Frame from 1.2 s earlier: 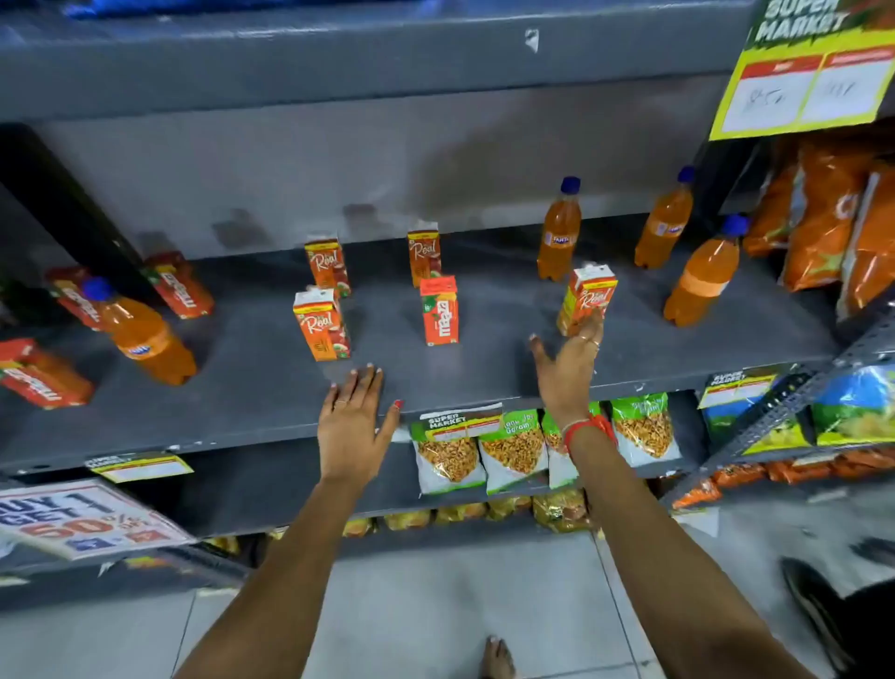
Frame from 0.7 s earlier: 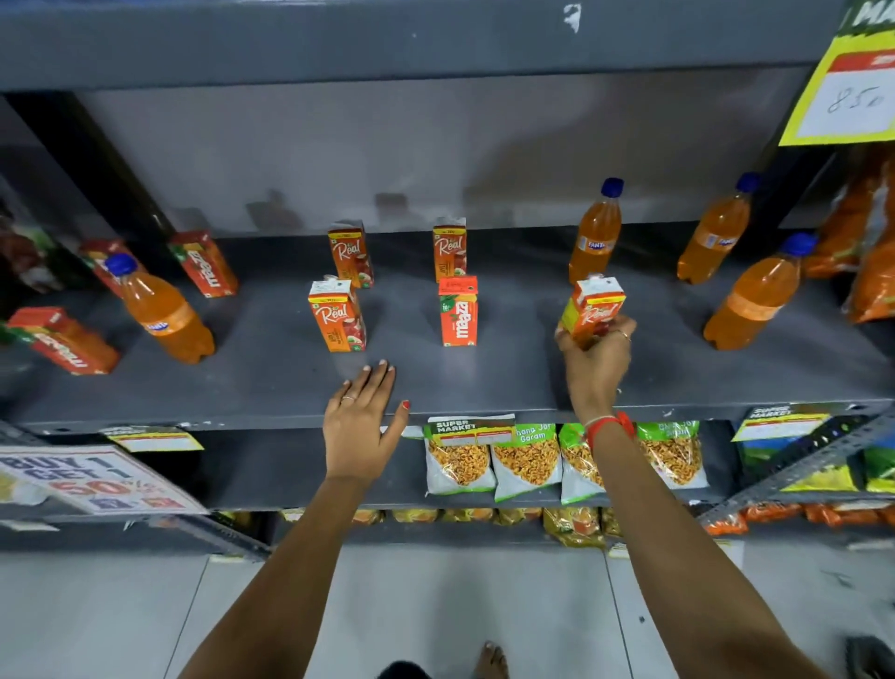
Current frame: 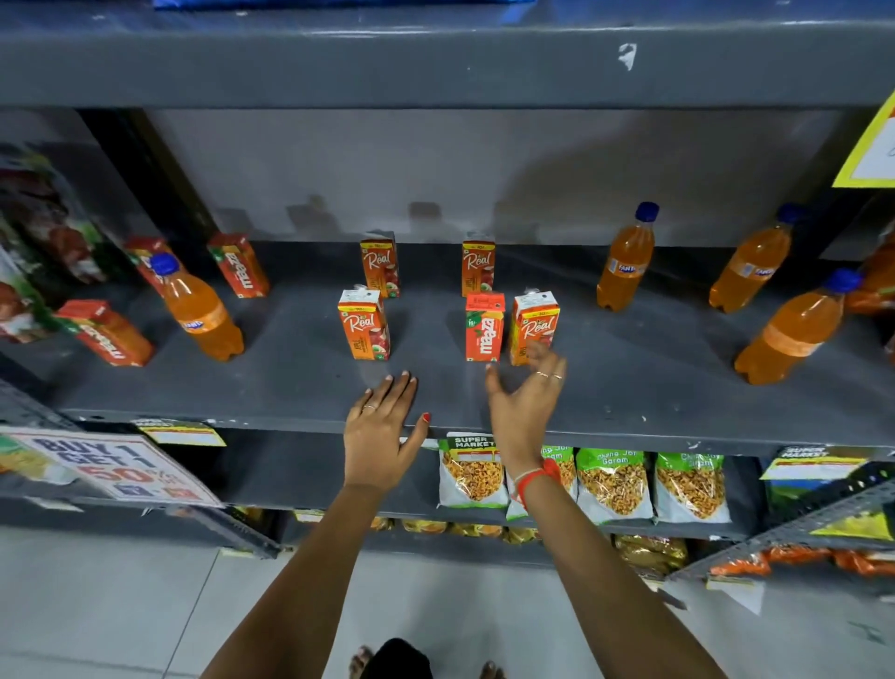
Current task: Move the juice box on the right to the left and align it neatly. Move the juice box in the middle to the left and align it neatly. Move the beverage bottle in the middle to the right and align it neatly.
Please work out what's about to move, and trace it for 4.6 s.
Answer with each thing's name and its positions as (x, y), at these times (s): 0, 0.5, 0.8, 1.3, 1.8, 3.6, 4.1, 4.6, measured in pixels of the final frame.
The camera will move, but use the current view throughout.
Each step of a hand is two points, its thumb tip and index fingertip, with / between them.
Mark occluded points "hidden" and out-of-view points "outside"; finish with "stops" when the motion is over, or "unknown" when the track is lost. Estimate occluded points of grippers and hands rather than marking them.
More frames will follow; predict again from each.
red Maaza juice box: (484, 326) (484, 326) (483, 328) (379, 356) (264, 324) (260, 312) stops
orange Fanta bottle with blue cap: (199, 309) (199, 309) (199, 309) (199, 309) (199, 309) (519, 347) (646, 316) (645, 326)
left hand: (425, 413)/(412, 387) (377, 410)/(361, 380) (324, 408)/(307, 377) (239, 404)/(228, 376) (169, 400)/(164, 375) (352, 408)/(344, 383) stops
right hand: (487, 364)/(525, 342) (455, 351)/(509, 334) (461, 346)/(502, 335) (352, 374)/(395, 364) (245, 353)/(283, 334) (471, 365)/(519, 354) (607, 336)/(651, 327) (563, 335)/(619, 313)

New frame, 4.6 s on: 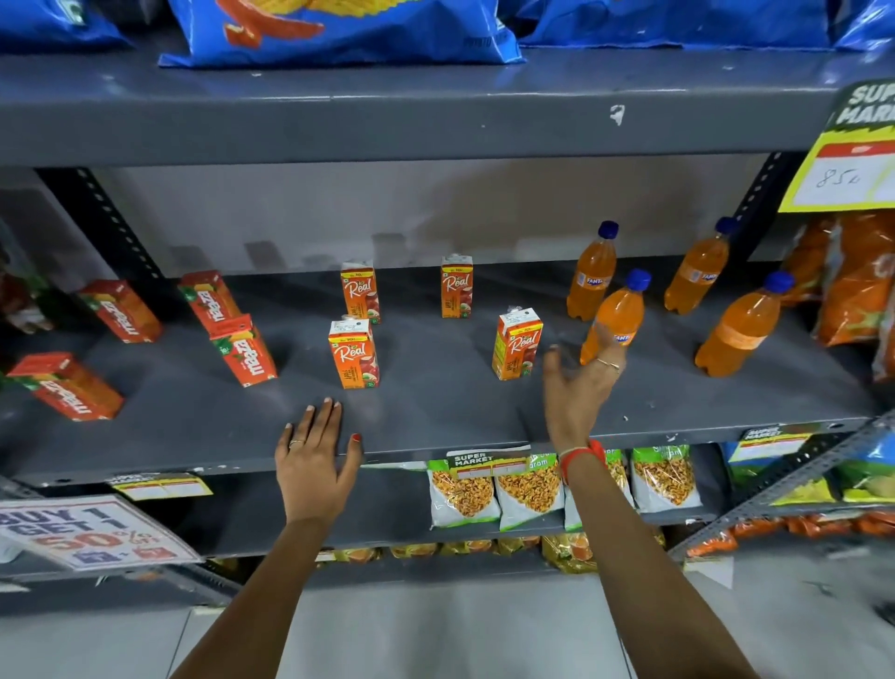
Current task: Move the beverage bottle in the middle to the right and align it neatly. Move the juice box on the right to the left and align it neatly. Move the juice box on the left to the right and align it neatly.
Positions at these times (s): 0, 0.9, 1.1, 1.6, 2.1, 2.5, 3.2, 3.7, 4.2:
Real juice box with white top: (516, 344) (473, 348) (471, 347) (471, 347) (471, 347) (471, 347) (471, 347) (475, 348) (465, 348)
red Maaza juice box: (243, 350) (243, 350) (243, 350) (247, 350) (209, 368) (207, 368) stops
left hand: (352, 435)/(337, 413) (351, 436)/(337, 412) (317, 439)/(301, 413) (165, 453)/(156, 430) (127, 404)/(134, 389) (148, 370)/(185, 370) (162, 416)/(174, 405) (438, 352)/(438, 341) (442, 339)/(457, 342)
right hand: (548, 347)/(597, 324) (446, 369)/(485, 339) (427, 391)/(474, 365) (232, 378)/(270, 322) (201, 394)/(211, 361) (209, 373)/(220, 358) (363, 402)/(374, 382) (497, 329)/(490, 332) (483, 332)/(468, 337)

